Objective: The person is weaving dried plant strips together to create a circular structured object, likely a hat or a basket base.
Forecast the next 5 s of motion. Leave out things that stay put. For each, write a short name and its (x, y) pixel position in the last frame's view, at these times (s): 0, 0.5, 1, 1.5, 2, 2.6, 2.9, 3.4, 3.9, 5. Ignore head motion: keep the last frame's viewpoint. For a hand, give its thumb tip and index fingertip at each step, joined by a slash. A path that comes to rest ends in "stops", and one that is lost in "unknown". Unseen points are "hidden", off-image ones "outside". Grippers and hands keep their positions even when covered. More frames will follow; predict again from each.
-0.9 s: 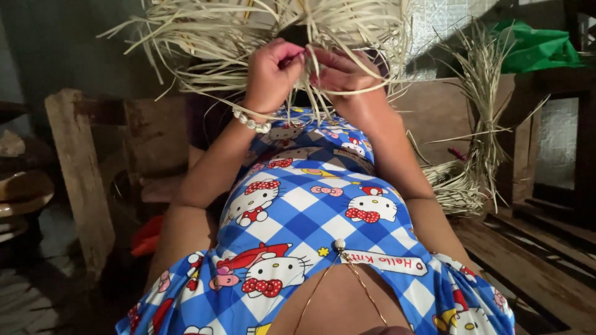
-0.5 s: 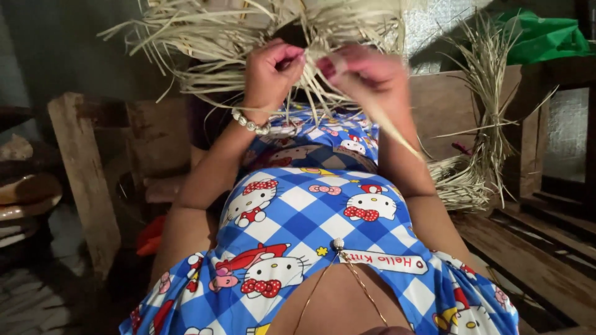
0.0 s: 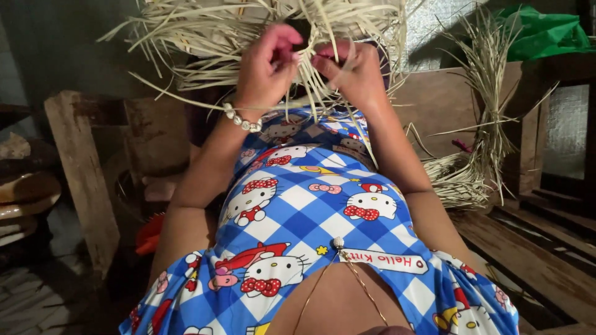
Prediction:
partly woven straw piece with loose strips: (282, 37) (280, 32) (279, 35) (276, 33) (277, 34) (278, 42) (279, 43) (277, 48) (283, 29) (280, 24)
left hand: (294, 54)/(299, 42) (299, 47)/(301, 48) (292, 55)/(289, 53) (293, 64)/(298, 50) (308, 63)/(297, 62) (305, 61)/(301, 47) (303, 60)/(298, 56) (314, 67)/(311, 64) (314, 26)/(310, 32) (315, 26)/(310, 16)
right hand: (314, 61)/(314, 55) (306, 66)/(302, 63) (308, 69)/(308, 58) (314, 76)/(309, 79) (303, 47)/(300, 55) (325, 35)/(322, 28) (308, 55)/(300, 50) (317, 45)/(322, 55) (307, 63)/(310, 66) (318, 9)/(314, 15)

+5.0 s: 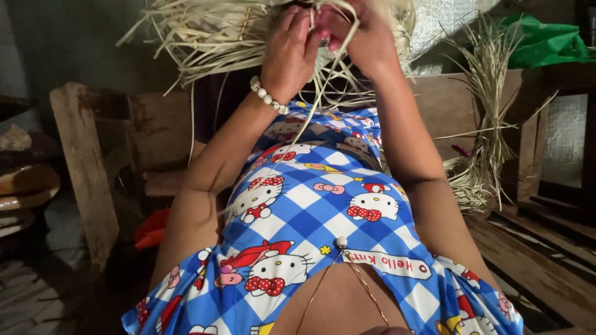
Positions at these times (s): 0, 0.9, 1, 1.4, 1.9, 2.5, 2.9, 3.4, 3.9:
left hand: (321, 29)/(316, 19) (320, 18)/(319, 15) (319, 16)/(319, 22) (314, 17)/(314, 23) (308, 12)/(309, 13) (322, 19)/(320, 23) (317, 13)/(315, 11) (314, 9)/outside (313, 12)/outside

